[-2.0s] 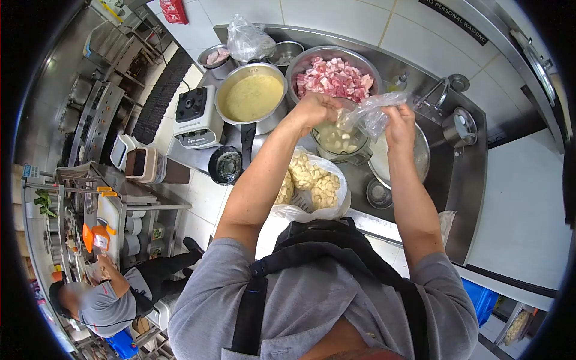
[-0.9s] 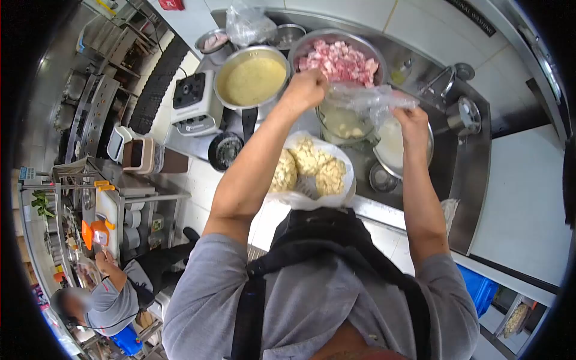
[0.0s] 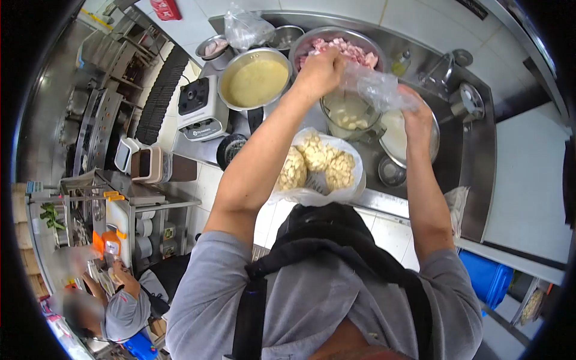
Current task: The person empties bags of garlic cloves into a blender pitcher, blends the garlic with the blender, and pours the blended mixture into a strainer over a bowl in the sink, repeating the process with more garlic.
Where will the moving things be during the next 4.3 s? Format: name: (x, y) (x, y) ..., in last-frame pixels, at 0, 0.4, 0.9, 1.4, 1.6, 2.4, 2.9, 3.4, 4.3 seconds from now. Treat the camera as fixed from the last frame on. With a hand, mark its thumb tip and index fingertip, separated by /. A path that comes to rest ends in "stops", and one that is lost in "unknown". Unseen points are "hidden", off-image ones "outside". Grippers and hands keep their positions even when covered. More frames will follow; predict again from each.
empty clear plastic bag: (376, 87) (320, 88) (114, 169) (126, 191) (132, 177) hidden hidden (154, 175) (154, 175)
white carrier bag of garlic packs: (320, 168) (320, 168) (320, 168) (320, 168) (320, 168) (320, 168) (319, 170) (311, 169) (307, 166)
left hand: (346, 63)/(339, 61) (348, 93)/(343, 77) (169, 154)/(167, 148) (152, 193)/(150, 191) (156, 178)/(156, 177) (187, 194)/(187, 198) (273, 173)/(275, 157) (257, 158)/(267, 148) (273, 159)/(282, 139)
right hand: (400, 101)/(398, 87) (361, 100)/(354, 82) (266, 114)/(263, 99) (191, 102)/(192, 90) (183, 111)/(188, 100) (256, 218)/(259, 217) (277, 169)/(306, 163) (289, 171)/(306, 160) (292, 193)/(312, 170)

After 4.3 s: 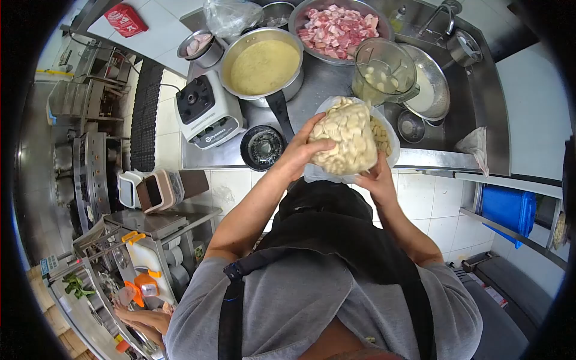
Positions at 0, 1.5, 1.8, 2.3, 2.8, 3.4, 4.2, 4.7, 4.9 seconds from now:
clear bag of peeled garlic: (345, 138) (342, 143) (362, 83) (408, 24) (400, 33) (409, 23) (412, 26) (414, 30) (415, 32)
left hand: (332, 140)/(326, 117) (321, 135)/(325, 117) (332, 61)/(337, 44) (392, 29)/outside (389, 11)/(376, 16) (407, 14)/(392, 4) (402, 10)/(392, 2) (399, 9)/(394, 5) (399, 10)/(393, 7)
right hand: (357, 172)/(366, 142) (360, 145)/(363, 123) (420, 91)/(401, 81) (434, 25)/(427, 24) (412, 40)/(424, 32) (410, 31)/(422, 20) (421, 31)/(427, 25) (428, 32)/(432, 28) (426, 31)/(430, 27)

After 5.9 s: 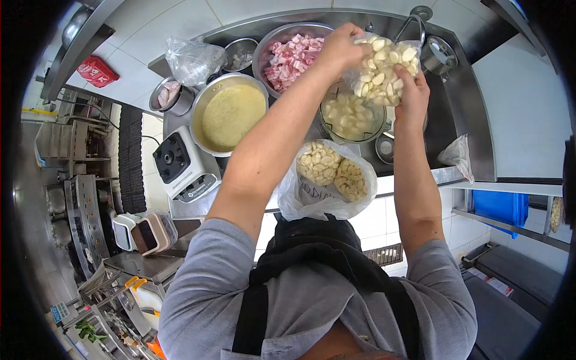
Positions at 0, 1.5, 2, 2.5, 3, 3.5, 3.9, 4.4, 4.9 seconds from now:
empty clear plastic bag: hidden hidden (216, 229) (216, 229) (216, 229) (219, 230) (245, 257) (150, 242) hidden
clear bag of peeled garlic: (385, 70) (290, 87) stops
left hand: (374, 43)/(364, 32) (195, 268)/(197, 261) (271, 252)/(271, 251) (305, 216)/(305, 214) (271, 217)/(271, 215) (226, 231)/(221, 230) (251, 258)/(251, 258) (152, 246)/(152, 246) (172, 237)/(168, 236)
right hand: (399, 64)/(401, 57) (302, 196)/(300, 190) (279, 256)/(280, 253) (309, 219)/(313, 217) (267, 210)/(271, 213) (268, 224)/(266, 223) (268, 252)/(270, 251) (251, 239)/(253, 236) (213, 247)/(219, 244)

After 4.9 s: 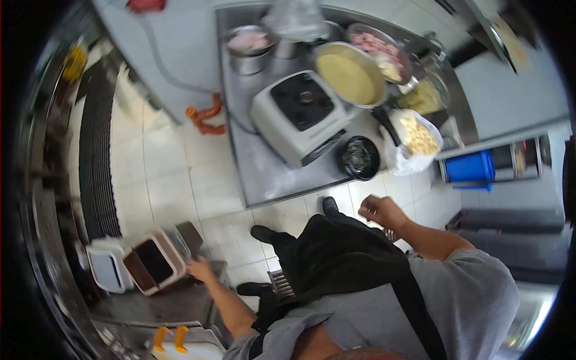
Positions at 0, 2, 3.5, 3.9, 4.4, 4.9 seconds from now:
clear blender pitcher: (425, 94) (444, 70) (327, 51) (330, 52) (333, 67) (333, 67)
round black blender lid: (359, 157) (410, 230) (320, 206) outside (382, 13) (392, 33)
left hand: (202, 255)/(192, 255) (389, 267)/(387, 233) (231, 292)/(204, 188) (459, 8)/outside (405, 36)/outside (424, 45)/outside
right hand: (363, 208)/(365, 204) (473, 72)/(467, 69) (388, 47)/(385, 61) (387, 44)/(378, 57) (350, 118)/(349, 107) (337, 128)/(333, 115)

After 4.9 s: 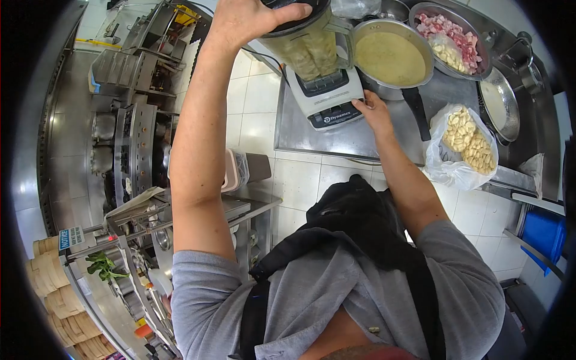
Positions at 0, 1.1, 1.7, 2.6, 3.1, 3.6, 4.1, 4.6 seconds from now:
clear blender pitcher: (306, 45) (306, 45) (306, 45) (306, 45) (306, 45) (306, 45) (309, 45) (295, 28)
round black blender lid: (290, 11) (299, 1) outside outside outside outside outside outside
left hand: (307, 10)/outside (311, 9)/outside (310, 9)/outside (310, 10)/outside (312, 9)/outside (304, 9)/outside (309, 4)/outside outside
right hand: (353, 100)/(362, 89) (353, 106)/(365, 92) (354, 105)/(365, 93) (355, 106)/(365, 93) (354, 106)/(365, 93) (354, 106)/(366, 93) (333, 16)/(340, 37) (335, 18)/(345, 38)

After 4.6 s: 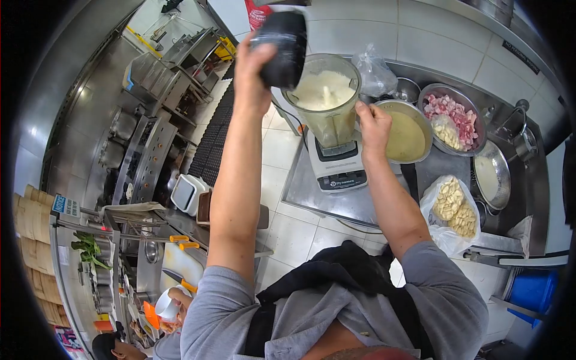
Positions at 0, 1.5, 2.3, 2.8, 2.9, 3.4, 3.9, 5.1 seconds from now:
white carrier bag of garlic packs: (451, 214) (451, 214) (443, 216) (434, 219) (440, 215) (428, 213) stops
clear blender pitcher: (326, 101) (523, 191) (526, 181) (522, 181) (524, 176) (520, 151) (519, 147) (524, 163)
round black blender lid: (283, 49) (355, 206) stops
left hand: (267, 48)/(260, 31) (445, 186)/(441, 178) (431, 183)/(427, 185) (432, 192)/(427, 189) (445, 184)/(439, 177) (522, 156)/(520, 164) (517, 159)/(511, 159) (520, 161)/(514, 160)
right hand: (359, 101)/(362, 118) (522, 177)/(525, 181) (512, 172)/(513, 170) (524, 164)/(527, 168) (528, 160)/(531, 166) (518, 163)/(518, 163) (505, 148)/(503, 139) (530, 150)/(525, 150)

